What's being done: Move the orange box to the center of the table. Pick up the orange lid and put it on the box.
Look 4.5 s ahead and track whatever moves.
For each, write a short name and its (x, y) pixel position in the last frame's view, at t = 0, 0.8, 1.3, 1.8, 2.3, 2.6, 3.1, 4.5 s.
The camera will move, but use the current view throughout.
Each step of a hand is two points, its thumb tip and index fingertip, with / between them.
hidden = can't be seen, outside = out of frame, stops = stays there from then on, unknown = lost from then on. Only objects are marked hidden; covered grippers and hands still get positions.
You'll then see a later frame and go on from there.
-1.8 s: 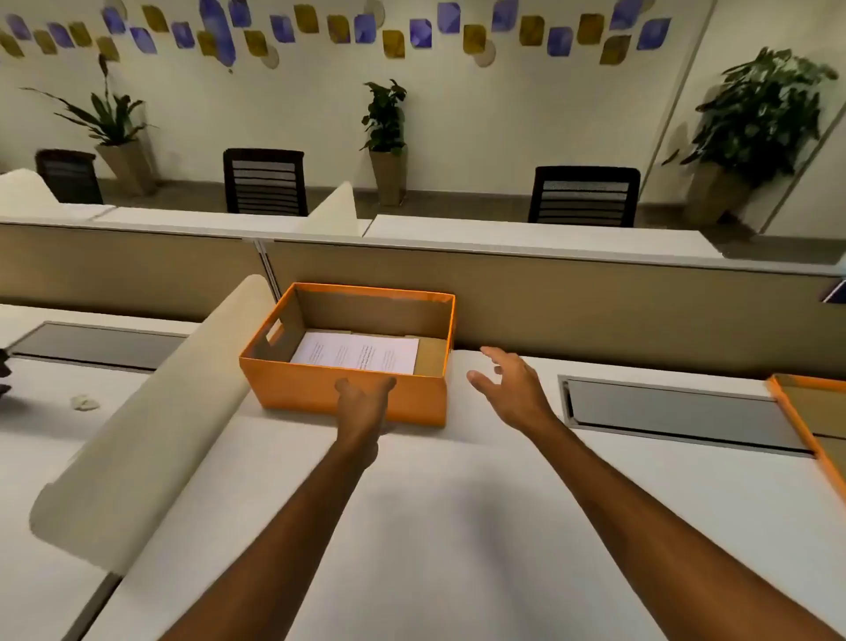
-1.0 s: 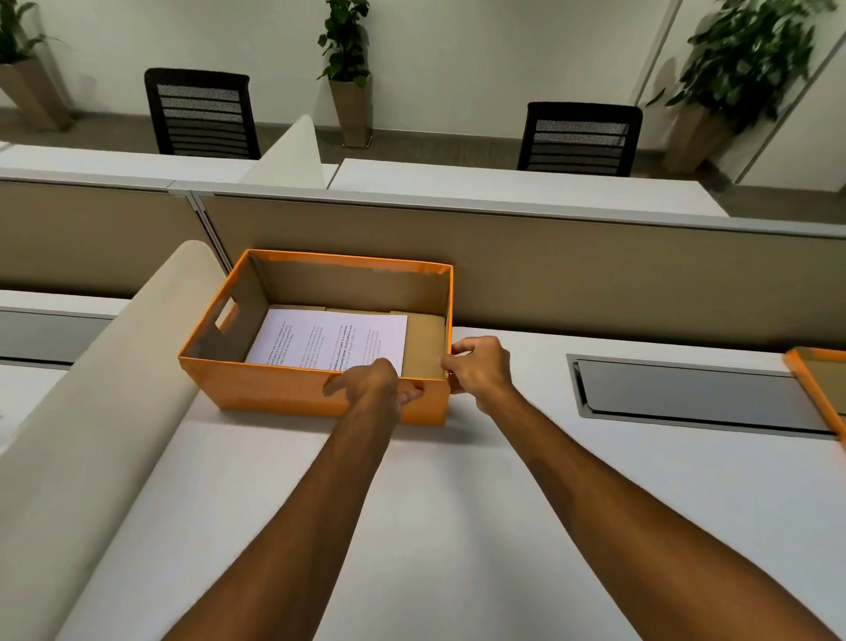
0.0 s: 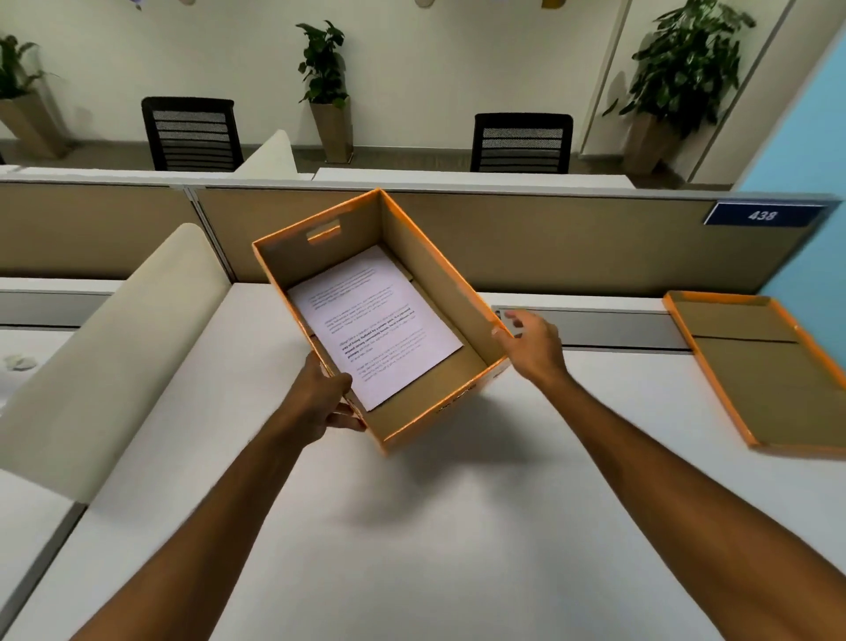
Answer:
orange cardboard box: (382, 319) (521, 442) (567, 498) (567, 511) (547, 497) stops
orange box lid: (764, 370) (764, 370) (764, 370) (764, 370) (764, 370) (764, 370) (764, 370) (686, 372)
left hand: (362, 377)/(350, 348) (473, 523)/(450, 464) (522, 586)/(501, 517) (524, 598)/(496, 533) (529, 595)/(483, 534) (605, 605)/(571, 533) (781, 552)/(754, 503) (768, 432)/(751, 419)
right hand: (497, 328)/(507, 316) (695, 535)/(679, 504) outside/(736, 613) outside/(737, 638) outside/(759, 635) outside/(794, 621) outside/(840, 541) outside

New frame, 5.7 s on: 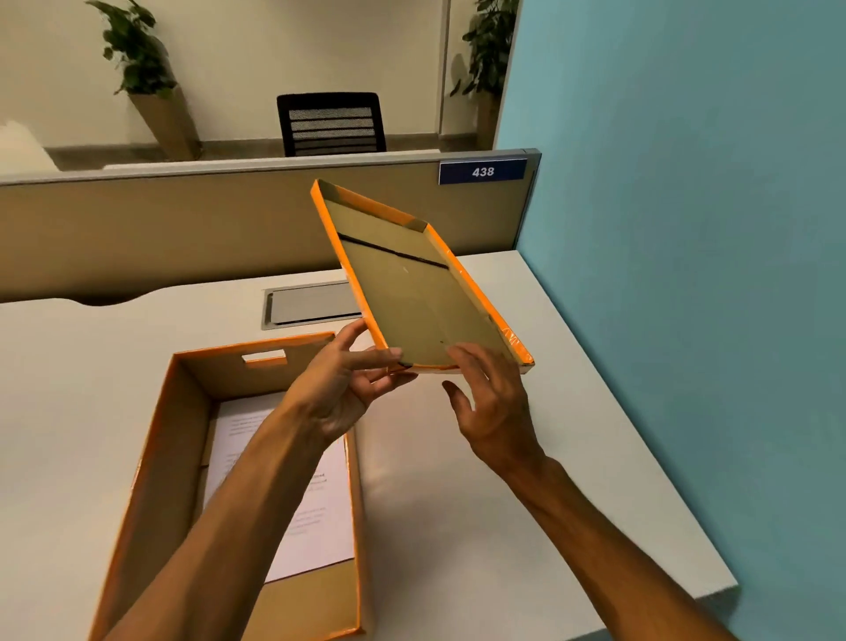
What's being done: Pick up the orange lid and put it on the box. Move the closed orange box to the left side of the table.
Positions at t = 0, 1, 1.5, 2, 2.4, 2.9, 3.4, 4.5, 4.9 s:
orange box lid: (416, 284) (347, 259) (301, 284) (267, 342) (266, 427) (257, 468) (263, 476) stops
left hand: (403, 360)/(393, 318) (275, 356)/(283, 354) (245, 395)/(241, 378) (168, 421)/(160, 393) (147, 504)/(152, 470) (133, 546)/(149, 522) (139, 548)/(160, 521) (147, 560)/(172, 526) (151, 557)/(161, 506)
right hand: (446, 388)/(455, 349) (394, 341)/(428, 303) (372, 377)/(414, 324) (396, 401)/(406, 390) (361, 476)/(377, 461) (354, 501)/(366, 486) (359, 505)/(368, 499) (360, 522)/(369, 503) (359, 519)/(366, 499)

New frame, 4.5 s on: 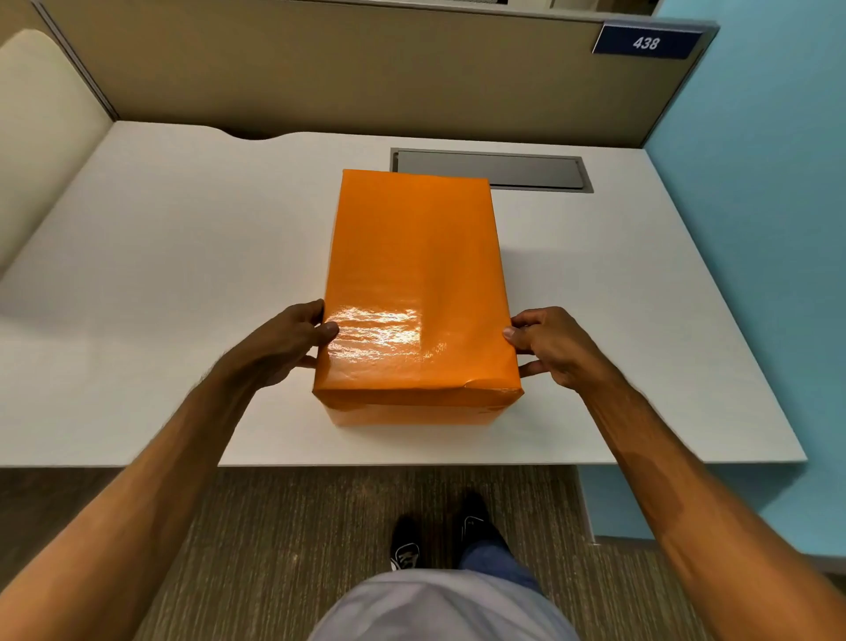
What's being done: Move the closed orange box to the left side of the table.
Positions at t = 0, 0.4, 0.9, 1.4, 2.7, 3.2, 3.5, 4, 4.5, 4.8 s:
orange cardboard box: (416, 370) (416, 370) (416, 370) (416, 370) (422, 307) (428, 281) (411, 255) (300, 202) (55, 124) outside
orange box lid: (418, 284) (417, 286) (416, 286) (415, 294) (419, 284) (411, 268) (388, 245) (306, 205) (178, 169) (121, 141)
left hand: (337, 321)/(346, 306) (337, 321)/(336, 290) (349, 228)/(345, 234) (348, 193)/(339, 216) (347, 272)/(334, 265) (334, 259)/(325, 255) (307, 239)/(288, 237) (222, 201)/(213, 197) (87, 156)/(103, 152) (33, 126)/(47, 125)
right hand: (503, 328)/(504, 321) (502, 326)/(502, 317) (493, 245)/(502, 237) (485, 198)/(485, 205) (487, 272)/(492, 267) (477, 249)/(483, 241) (455, 222)/(460, 212) (372, 189)/(381, 177) (232, 156)/(260, 149) (174, 133)/(202, 129)

